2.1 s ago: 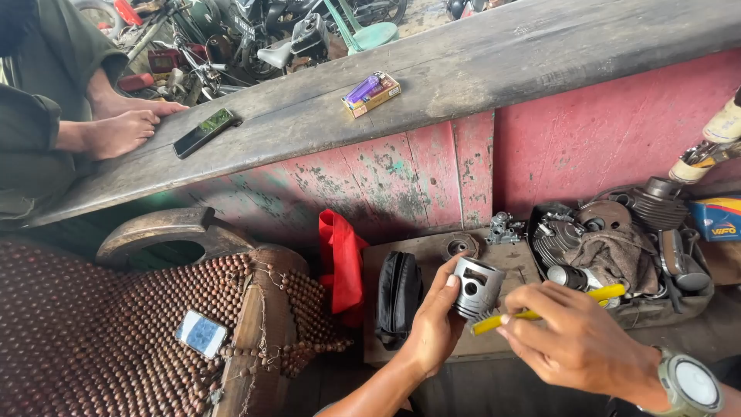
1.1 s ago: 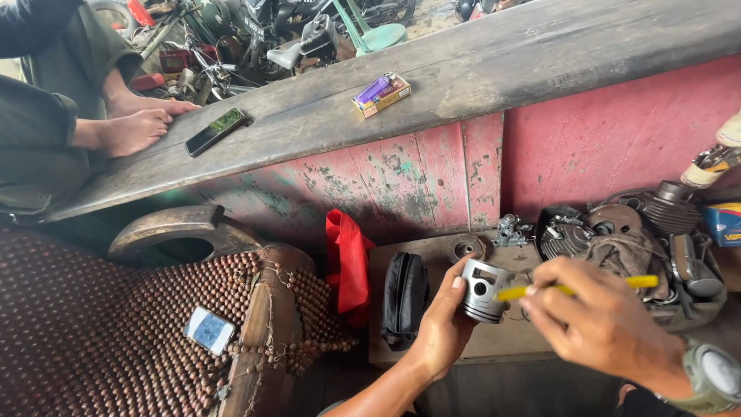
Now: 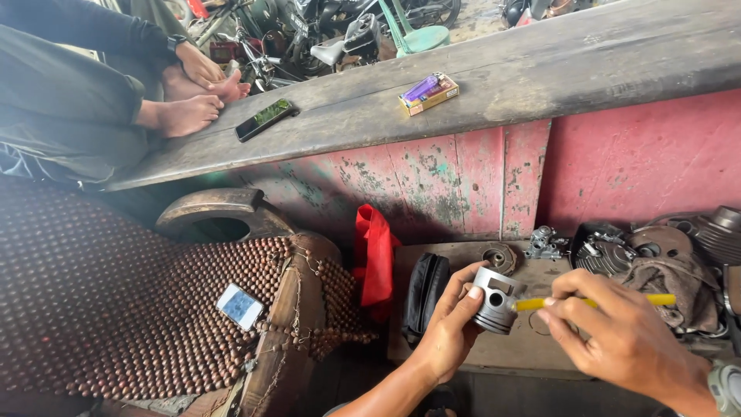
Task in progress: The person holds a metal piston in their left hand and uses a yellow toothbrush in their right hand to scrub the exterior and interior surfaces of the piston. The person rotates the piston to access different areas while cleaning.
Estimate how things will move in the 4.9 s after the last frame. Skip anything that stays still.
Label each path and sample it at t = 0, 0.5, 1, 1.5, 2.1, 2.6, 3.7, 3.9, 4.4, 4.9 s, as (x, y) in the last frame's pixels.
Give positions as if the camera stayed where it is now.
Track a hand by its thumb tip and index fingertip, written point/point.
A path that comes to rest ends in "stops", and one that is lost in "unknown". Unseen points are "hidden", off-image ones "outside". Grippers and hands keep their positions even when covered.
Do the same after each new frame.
silver metal piston: (497, 301) (489, 308) (487, 312) (500, 309) (503, 308) (514, 300) stops
yellow toothbrush: (591, 302) (565, 326) (567, 321) (595, 309) (579, 334) (605, 310) (611, 311) (594, 328) (608, 315) (601, 324)
left hand: (479, 291)/(487, 266) (477, 301)/(479, 275) (479, 308)/(490, 276) (491, 297)/(500, 271) (479, 278)/(504, 270) (498, 279)/(517, 262) stops
right hand: (546, 313)/(563, 319) (523, 342)/(539, 345) (528, 338)/(539, 338) (551, 318)/(568, 323) (531, 348)/(553, 355) (556, 315)/(576, 322) (563, 315)/(582, 322) (547, 336)/(573, 348) (561, 321)/(574, 325) (553, 331)/(574, 338)

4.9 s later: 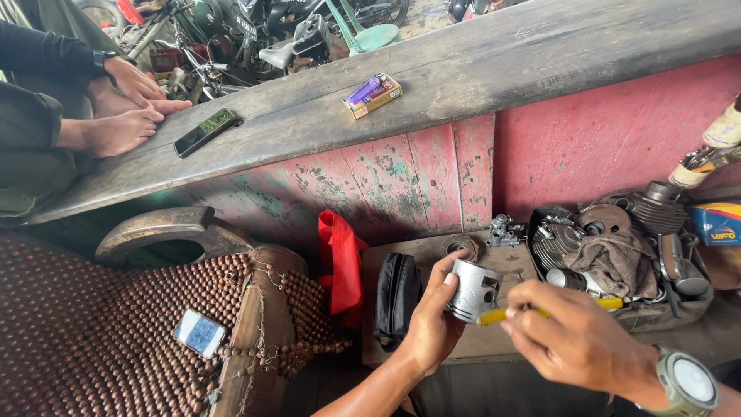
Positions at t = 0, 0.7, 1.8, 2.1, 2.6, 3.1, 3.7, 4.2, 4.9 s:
silver metal piston: (472, 292) (471, 299) (520, 298) (521, 299) (510, 289) (497, 280) (501, 283) (494, 281) (502, 283)
yellow toothbrush: (550, 312) (553, 317) (617, 326) (618, 324) (598, 304) (571, 313) (587, 295) (568, 312) (574, 317)
left hand: (454, 276)/(469, 253) (449, 281)/(465, 256) (503, 282)/(517, 258) (503, 280)/(518, 256) (490, 276)/(503, 249) (475, 262)/(491, 240) (478, 270)/(493, 243) (475, 267)/(488, 240) (485, 268)/(497, 240)
right hand: (508, 323)/(526, 328) (513, 333)/(525, 330) (569, 333)/(587, 338) (571, 332)/(584, 337) (547, 310)/(573, 320) (525, 323)/(544, 329) (537, 303)/(565, 312) (522, 325)/(541, 331) (527, 327)/(545, 331)

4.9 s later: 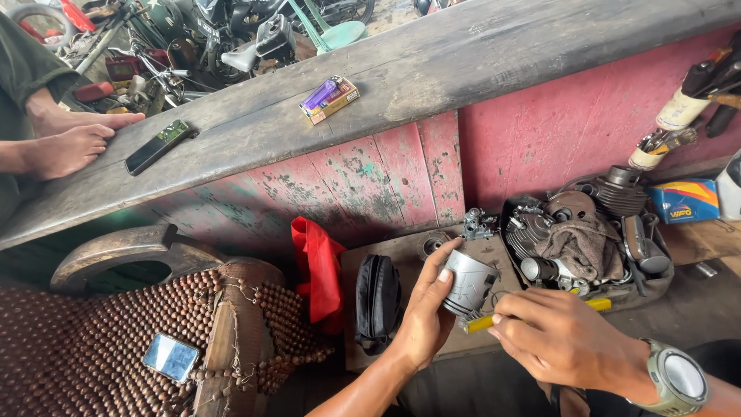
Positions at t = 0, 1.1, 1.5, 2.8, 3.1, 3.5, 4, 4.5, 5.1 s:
yellow toothbrush: (537, 315) (551, 290) (547, 299) (541, 309) (543, 306) (541, 311) (538, 312) (562, 286) (541, 316)
left hand: (450, 272)/(461, 242) (445, 275)/(460, 245) (449, 277)/(458, 242) (453, 278)/(466, 258) (454, 279)/(464, 251) (454, 280)/(469, 259) (444, 273)/(466, 253) (450, 277)/(466, 256) (445, 273)/(461, 251)
right hand: (494, 329)/(510, 332) (505, 304)/(523, 306) (500, 309)/(523, 314) (496, 323)/(524, 331) (500, 322)/(528, 329) (496, 326)/(526, 334) (492, 328)/(519, 334) (513, 291)/(540, 301) (493, 331)/(515, 335)

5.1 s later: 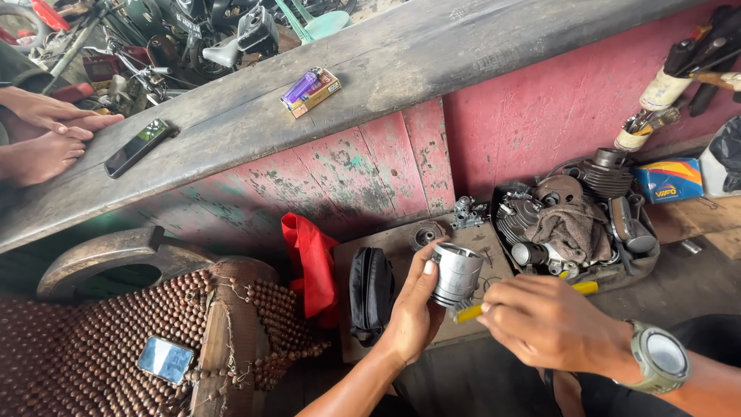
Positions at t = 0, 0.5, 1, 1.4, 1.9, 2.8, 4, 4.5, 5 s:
yellow toothbrush: (526, 301) (532, 288) (546, 272) (542, 269) (524, 298) (540, 279) (537, 280) (541, 279) (527, 299)
right hand: (480, 319)/(501, 321) (485, 304)/(518, 310) (502, 277)/(527, 286) (497, 276)/(526, 285) (480, 310)/(497, 315) (492, 290)/(522, 297) (491, 292)/(520, 300) (495, 286)/(522, 296) (482, 312)/(501, 315)

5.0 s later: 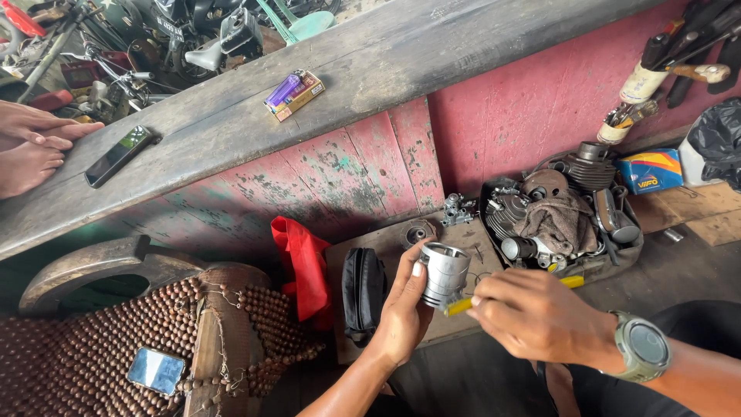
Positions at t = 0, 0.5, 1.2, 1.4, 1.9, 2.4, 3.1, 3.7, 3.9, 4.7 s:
yellow toothbrush: (514, 295) (518, 287) (514, 294) (528, 275) (513, 295) (518, 286) (513, 298) (523, 279) (512, 294) (511, 298)
right hand: (471, 310)/(489, 312) (472, 301)/(496, 307) (469, 309)/(487, 312) (483, 284)/(511, 294) (472, 308)/(488, 312) (473, 301)/(501, 307) (465, 313)/(485, 318) (479, 293)/(504, 296) (469, 308)/(489, 311) (466, 315)/(490, 319)

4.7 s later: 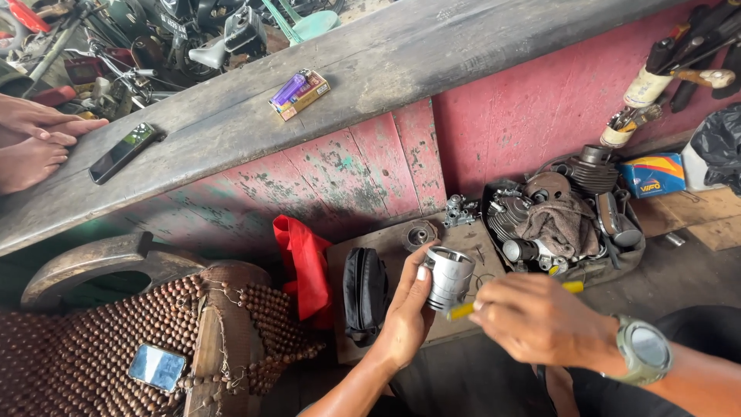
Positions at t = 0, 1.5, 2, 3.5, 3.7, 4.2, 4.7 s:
yellow toothbrush: (515, 300) (517, 306) (523, 290) (517, 305) (534, 274) (530, 283) (519, 301)
right hand: (470, 317)/(494, 321) (473, 319)/(489, 323) (476, 306)/(509, 313) (471, 322)/(489, 323) (494, 284)/(510, 287) (484, 294)/(515, 301) (477, 319)/(507, 324)

